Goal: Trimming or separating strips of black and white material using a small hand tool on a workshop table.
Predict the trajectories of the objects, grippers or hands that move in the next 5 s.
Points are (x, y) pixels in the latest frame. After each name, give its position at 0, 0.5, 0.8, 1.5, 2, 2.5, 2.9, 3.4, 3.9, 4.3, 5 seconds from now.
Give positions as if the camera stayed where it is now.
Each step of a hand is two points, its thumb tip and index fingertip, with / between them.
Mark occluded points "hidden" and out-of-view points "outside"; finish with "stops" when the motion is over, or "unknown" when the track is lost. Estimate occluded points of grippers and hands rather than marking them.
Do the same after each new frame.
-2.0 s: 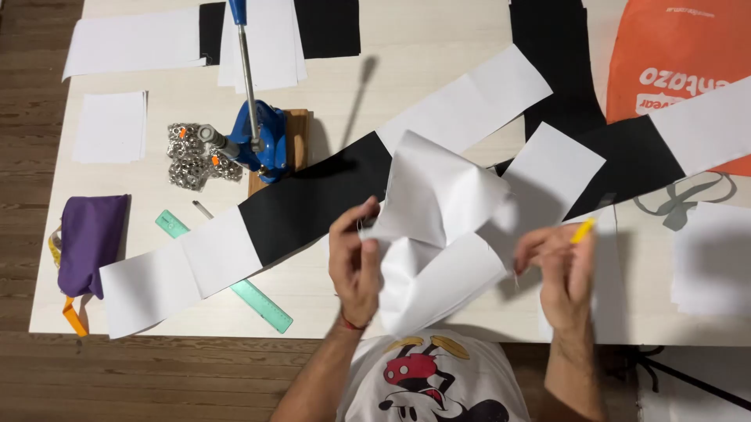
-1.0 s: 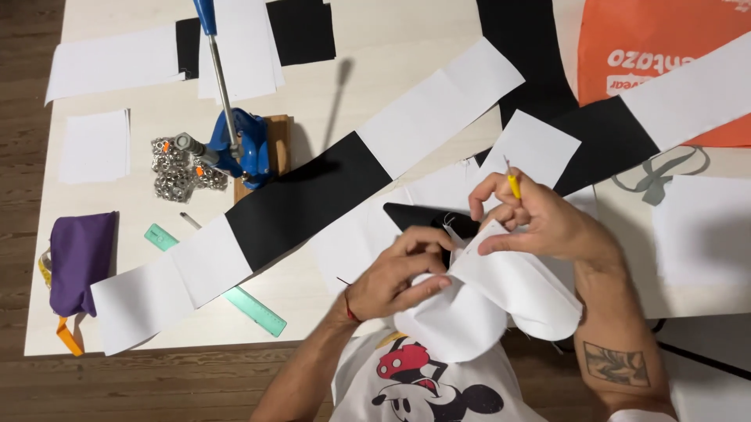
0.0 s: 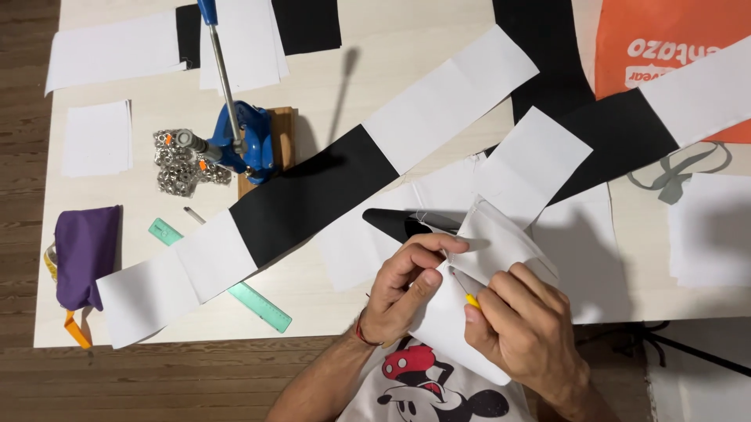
yellow-handled seam ripper: (471, 299) (468, 290) (465, 283) (486, 264) (495, 226) (460, 245) (499, 222) (570, 308) (466, 313) (460, 314) (466, 310)
black and white fabric strip: (422, 224) (417, 226) (416, 227) (433, 228) (445, 238) (429, 224) (420, 225) (406, 230) (412, 230) (410, 230) (416, 221)
left hand: (433, 273)/(443, 276) (434, 272)/(438, 279) (429, 269)/(435, 280) (439, 269)/(444, 275) (436, 265)/(437, 260) (422, 282)/(418, 272) (427, 294)/(426, 296) (422, 274)/(416, 281) (423, 290)/(421, 300) (421, 293)/(415, 304) (428, 298)/(417, 311)
right hand: (468, 304)/(497, 320) (464, 297)/(489, 311) (464, 287)/(484, 300) (484, 272)/(483, 265) (448, 280)/(469, 229) (436, 279)/(459, 259) (453, 265)/(491, 247) (576, 321)/(556, 297) (468, 319)/(500, 330) (462, 323)/(488, 329) (468, 319)/(489, 328)

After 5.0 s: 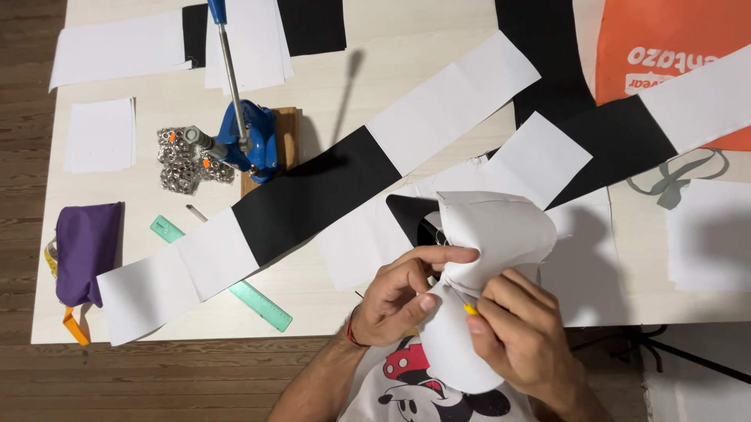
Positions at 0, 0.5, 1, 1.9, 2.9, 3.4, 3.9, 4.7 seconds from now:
black and white fabric strip: (420, 219) (417, 223) (408, 221) (400, 214) (399, 212) (404, 210) (406, 214) (410, 212)
left hand: (432, 295)/(419, 308) (426, 291)/(416, 302) (423, 299)/(409, 307) (422, 306)/(401, 308) (420, 310)/(398, 308) (418, 312)/(398, 308) (425, 322)/(401, 310) (426, 322)/(404, 311)
right hand: (471, 316)/(490, 326) (467, 318)/(489, 329) (468, 318)/(490, 330) (464, 312)/(478, 318) (462, 317)/(477, 321) (472, 317)/(491, 333) (459, 312)/(458, 309) (464, 305)/(458, 296)

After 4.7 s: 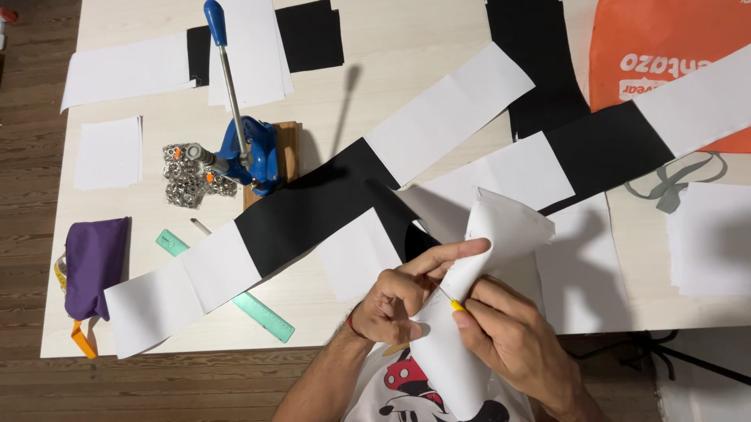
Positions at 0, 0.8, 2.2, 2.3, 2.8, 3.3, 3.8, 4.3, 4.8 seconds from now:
yellow-handled seam ripper: (455, 305) (495, 254) (474, 309) (470, 309) (465, 300) (470, 312) (459, 305) stops
black and white fabric strip: (402, 223) (414, 251) (406, 238) (406, 238) (410, 233) (413, 230) stops
left hand: (420, 331)/(398, 320) (410, 280)/(408, 281) (433, 287)/(437, 299) (436, 292)/(440, 303) (451, 305)/(444, 312) (442, 300)/(430, 314) (434, 300)/(422, 310) stops
right hand: (457, 314)/(453, 305) (473, 271)/(487, 263) (472, 314)/(499, 324) (470, 315)/(495, 323) (458, 306)/(477, 304) (471, 316)/(493, 327) (454, 314)/(476, 309) stops

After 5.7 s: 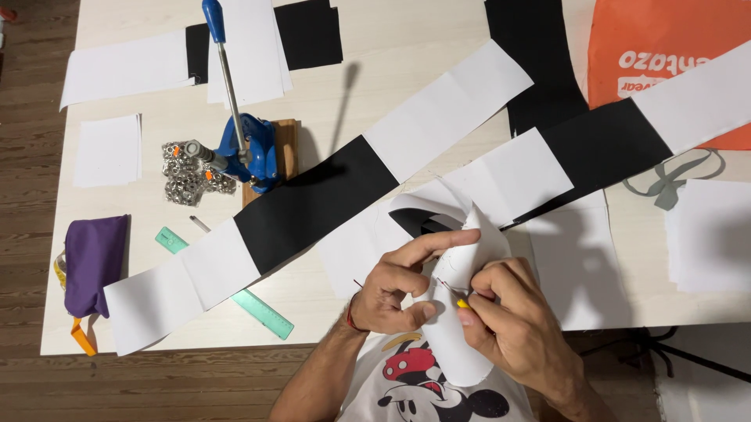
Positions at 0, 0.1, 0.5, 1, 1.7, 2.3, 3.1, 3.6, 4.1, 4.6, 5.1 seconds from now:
yellow-handled seam ripper: (461, 302) (461, 303) (457, 302) (457, 304) (479, 304) (505, 255) (506, 217) (489, 207) (471, 214) (450, 238) (402, 222)
black and white fabric strip: (418, 222) (418, 223) (420, 220) (420, 220) (423, 218) (426, 240) (407, 242) (399, 225) (381, 227) (380, 230) (381, 293)
left hand: (435, 303)/(411, 306) (437, 302)/(411, 305) (433, 303)/(406, 304) (432, 306)/(406, 307) (434, 307)/(404, 306) (434, 289)/(425, 288) (416, 274)/(409, 285) (372, 248)/(365, 264) (353, 251)/(345, 260) (339, 285)/(340, 284) (282, 289)/(279, 302)
right hand: (463, 311)/(480, 316) (462, 309)/(480, 315) (458, 311)/(473, 311) (457, 314)/(472, 315) (482, 309)/(481, 309) (454, 278)/(495, 268) (471, 266)/(509, 240) (457, 242)/(478, 220) (446, 261)/(459, 230) (432, 294)/(419, 268) (395, 264)/(404, 237)

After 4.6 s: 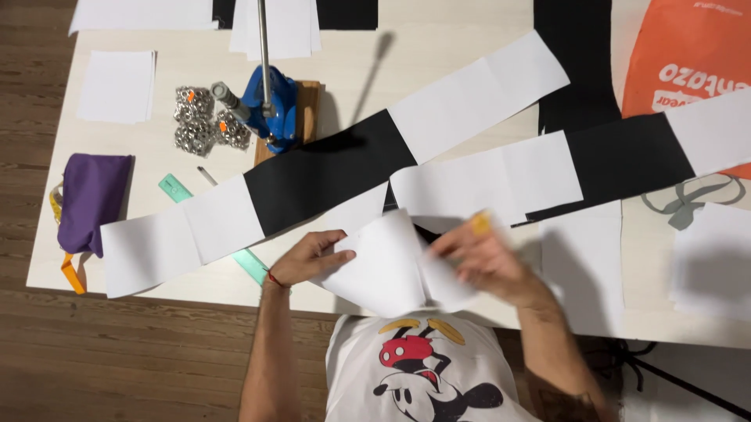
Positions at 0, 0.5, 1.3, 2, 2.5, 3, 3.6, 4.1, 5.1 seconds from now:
yellow-handled seam ripper: (479, 223) (420, 203) (442, 234) (471, 129) (495, 42) (415, 38) (571, 185) (528, 249) (532, 269)
black and white fabric strip: (395, 207) (387, 271) (408, 292) (435, 305) (350, 197) (336, 166) stops
black and white fabric strip: (627, 157) (627, 157) (627, 157) (627, 157) (627, 157) (627, 157) (627, 157) (627, 157) (541, 173)
left hand: (349, 256)/(350, 256) (288, 253)/(282, 266) (250, 315)/(262, 303) (169, 348)/(162, 351) (141, 256)/(109, 271) (199, 206)/(184, 204) (417, 229)/(409, 184) (428, 224)/(427, 171) (473, 268)/(460, 268)
right hand: (453, 276)/(440, 249) (406, 244)/(419, 219) (438, 288)/(446, 255) (591, 257)/(619, 238) (472, 116)/(492, 58) (414, 88)/(432, 36) (541, 187)/(550, 193) (494, 254)/(512, 255) (472, 273)/(511, 275)

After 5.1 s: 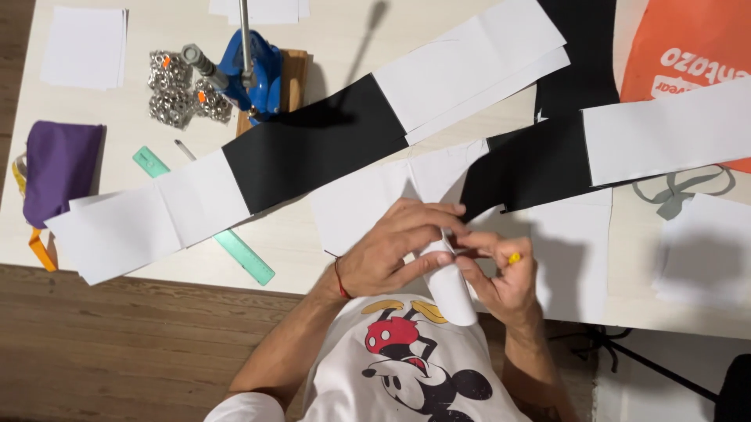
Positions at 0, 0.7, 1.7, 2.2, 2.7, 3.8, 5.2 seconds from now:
yellow-handled seam ripper: (514, 258) (506, 276) (468, 287) (471, 276) (498, 287) (559, 253) (482, 278)
black and white fabric strip: (530, 158) (526, 161) (527, 168) (533, 177) (530, 179) (527, 179) (535, 164)
left hand: (451, 256)/(439, 255) (441, 238)/(438, 250) (453, 270)/(455, 274) (464, 268)/(466, 274) (453, 250)/(457, 265) (454, 260)/(458, 267) (467, 256)/(477, 262)
right hand: (453, 260)/(493, 263) (481, 285)/(497, 275) (470, 298)/(482, 301) (472, 283)/(484, 298) (493, 289)/(488, 294) (477, 253)/(532, 263) (487, 282)/(498, 294)

